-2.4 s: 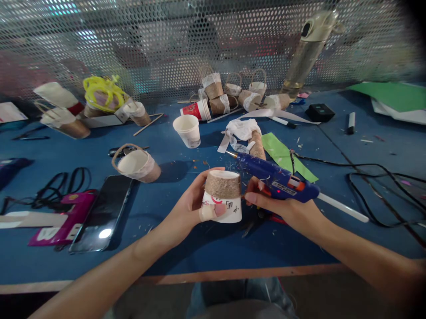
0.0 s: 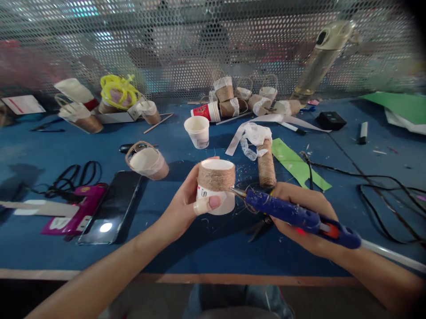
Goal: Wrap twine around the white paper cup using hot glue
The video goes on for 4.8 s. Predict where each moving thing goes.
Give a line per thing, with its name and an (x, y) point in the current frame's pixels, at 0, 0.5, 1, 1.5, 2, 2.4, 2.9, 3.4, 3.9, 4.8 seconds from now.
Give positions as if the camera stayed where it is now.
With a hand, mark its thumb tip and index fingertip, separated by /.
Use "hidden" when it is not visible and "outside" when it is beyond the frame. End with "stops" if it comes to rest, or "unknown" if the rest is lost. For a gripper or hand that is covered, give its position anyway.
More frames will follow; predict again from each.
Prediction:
twine-wrapped white paper cup: (216, 186) (215, 184) (215, 186) (216, 187) (226, 194) (228, 195) (231, 199) (233, 201) (219, 192) (213, 187)
blue hot glue gun: (300, 218) (296, 222) (296, 222) (296, 204) (288, 194) (291, 186) (286, 183) (281, 183) (287, 176) (312, 200)
spool of jute twine: (266, 164) (266, 164) (266, 164) (266, 164) (266, 164) (266, 164) (266, 164) (266, 164) (266, 164) (296, 156)
bundle of white lace ribbon: (254, 136) (254, 136) (254, 136) (254, 136) (254, 136) (254, 136) (254, 136) (254, 136) (254, 136) (298, 135)
left hand: (219, 198)/(217, 160) (221, 197)/(213, 160) (217, 197)/(213, 160) (216, 197)/(219, 162) (232, 206)/(228, 171) (232, 207)/(226, 167) (235, 212)/(230, 170) (236, 217)/(234, 172) (216, 204)/(228, 178) (217, 196)/(221, 173)
right hand: (269, 215)/(281, 219) (272, 215)/(290, 221) (272, 215)/(292, 221) (274, 206)/(287, 214) (253, 207)/(258, 195) (253, 201)/(271, 202) (253, 200)/(270, 201) (252, 201)/(265, 203) (256, 188)/(270, 187) (268, 208)/(272, 192)

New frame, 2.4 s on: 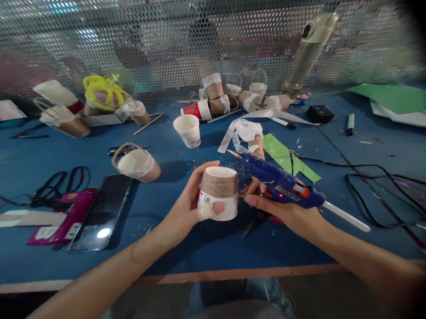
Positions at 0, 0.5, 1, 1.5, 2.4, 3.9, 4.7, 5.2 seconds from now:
twine-wrapped white paper cup: (219, 193) (222, 196) (224, 199) (208, 190) (203, 185) (205, 183) stops
blue hot glue gun: (280, 180) (275, 177) (270, 178) (276, 170) (299, 193) (287, 214) stops
spool of jute twine: (256, 147) (256, 147) (256, 147) (256, 147) (281, 151) (283, 157) stops
bundle of white lace ribbon: (247, 132) (247, 132) (247, 132) (247, 132) (283, 130) (287, 131) stops
left hand: (222, 205)/(217, 165) (225, 209)/(221, 168) (227, 214)/(225, 170) (204, 203)/(218, 176) (206, 194)/(212, 171) (212, 198)/(204, 168) (205, 192)/(208, 169) (204, 190)/(212, 170)
right hand: (244, 198)/(261, 197) (244, 196)/(260, 197) (243, 197)/(256, 199) (247, 184)/(261, 183) (258, 203)/(262, 188) (264, 211)/(279, 216) stops

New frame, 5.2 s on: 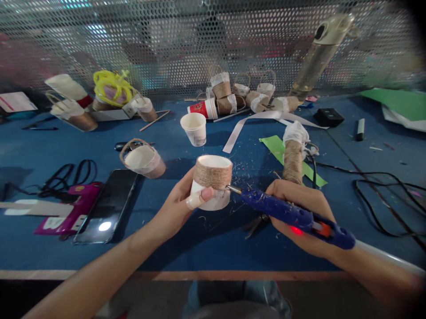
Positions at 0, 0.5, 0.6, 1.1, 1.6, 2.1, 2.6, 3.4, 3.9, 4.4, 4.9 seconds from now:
twine-wrapped white paper cup: (212, 182) (213, 183) (212, 182) (211, 181) (221, 188) (223, 189) (221, 187) (225, 193) (229, 196) (231, 200) (230, 191)
blue hot glue gun: (294, 215) (293, 215) (293, 214) (290, 209) (300, 186) (300, 187) (299, 187) (285, 177) (280, 180) (279, 182) (281, 178)
left hand: (210, 189)/(218, 169) (209, 187)/(217, 174) (209, 188)/(217, 175) (206, 186)/(218, 170) (220, 194)/(227, 173) (223, 199)/(228, 174) (220, 194)/(227, 174) (225, 203)/(229, 178) (229, 208)/(237, 181) (231, 214)/(236, 179) (229, 202)/(228, 171)
right hand: (269, 211)/(284, 218) (268, 210)/(280, 217) (269, 210)/(279, 217) (269, 207)/(276, 213) (258, 201)/(264, 176) (258, 192)/(267, 191) (259, 192)/(276, 198) (255, 188)/(264, 194) (248, 192)/(258, 197) (248, 196)/(260, 197) (250, 189)/(261, 192)

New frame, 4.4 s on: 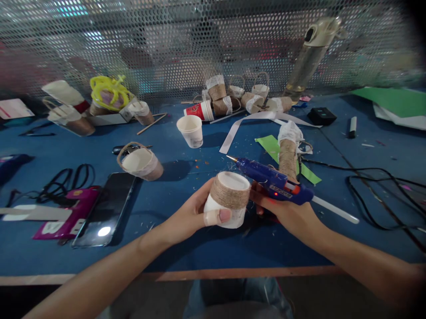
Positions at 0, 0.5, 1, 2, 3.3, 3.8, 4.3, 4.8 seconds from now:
twine-wrapped white paper cup: (228, 199) (226, 190) (220, 184) (221, 185) (209, 178) (207, 177) (203, 181) (208, 192)
blue hot glue gun: (273, 181) (275, 176) (275, 178) (282, 188) (302, 183) (306, 207) (310, 162) (285, 158)
spool of jute twine: (288, 156) (288, 156) (288, 156) (288, 156) (286, 149) (282, 160) (277, 172) (275, 172)
bundle of white lace ribbon: (290, 133) (290, 133) (290, 133) (290, 133) (288, 133) (286, 137) (280, 138) (281, 133)
left hand: (227, 213)/(232, 179) (224, 201)/(224, 171) (226, 195)/(227, 171) (216, 193)/(222, 170) (206, 186)/(214, 165) (198, 189)/(210, 163) (188, 194)/(211, 169) (187, 211)/(219, 183)
right hand: (244, 195)/(256, 195) (246, 188)/(257, 191) (247, 190)/(260, 192) (252, 194)/(257, 185) (266, 184)/(276, 184) (264, 203)/(276, 208) (283, 161)/(294, 158) (273, 167)/(280, 163)

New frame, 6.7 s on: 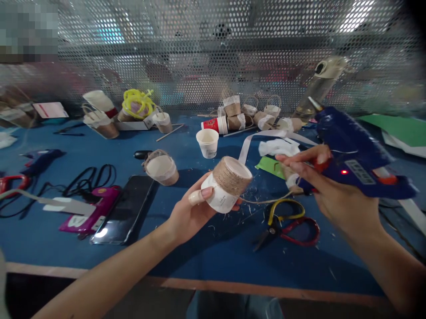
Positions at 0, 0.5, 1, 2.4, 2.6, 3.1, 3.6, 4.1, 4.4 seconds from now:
twine-wrapped white paper cup: (227, 184) (222, 181) (222, 181) (213, 194) (214, 196) (218, 202) (224, 219) (218, 214) (216, 196)
blue hot glue gun: (356, 155) (357, 180) hidden hidden (348, 119) (267, 173) (268, 168) (265, 182) (271, 188)
bundle of white lace ribbon: (279, 148) (279, 148) (279, 148) hidden (272, 153) (285, 151) stops
left hand: (211, 189)/(227, 174) (209, 191)/(225, 169) (214, 191)/(229, 174) (189, 209)/(228, 187) (190, 214)/(228, 188) (192, 227)/(233, 188) (196, 248)/(243, 199) (189, 237)/(237, 208) (198, 214)/(231, 186)
right hand: (295, 164)/(307, 170) (283, 194)/(300, 197) unknown

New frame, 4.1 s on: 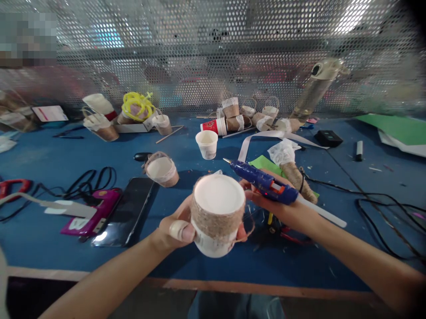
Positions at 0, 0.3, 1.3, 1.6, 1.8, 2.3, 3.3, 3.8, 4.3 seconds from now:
twine-wrapped white paper cup: (218, 214) (215, 196) (224, 191) (223, 191) (224, 191) (221, 190) stops
blue hot glue gun: (264, 183) (270, 188) (300, 217) (301, 226) (302, 231) (300, 224) (300, 232) (300, 232) (297, 229)
left hand: (190, 237)/(237, 208) (198, 214)/(230, 187) (217, 201)/(232, 184) (217, 203)/(226, 178) (218, 203)/(224, 177) (216, 206)/(218, 179) (224, 204)/(218, 174) (220, 204)/(217, 175) (217, 203)/(218, 177)
right hand: (246, 193)/(246, 191) (253, 202)/(257, 197) (275, 216)/(289, 222) (277, 224)/(292, 224) (280, 224)/(291, 225) (279, 220)/(294, 221) (279, 224)/(291, 223) stops

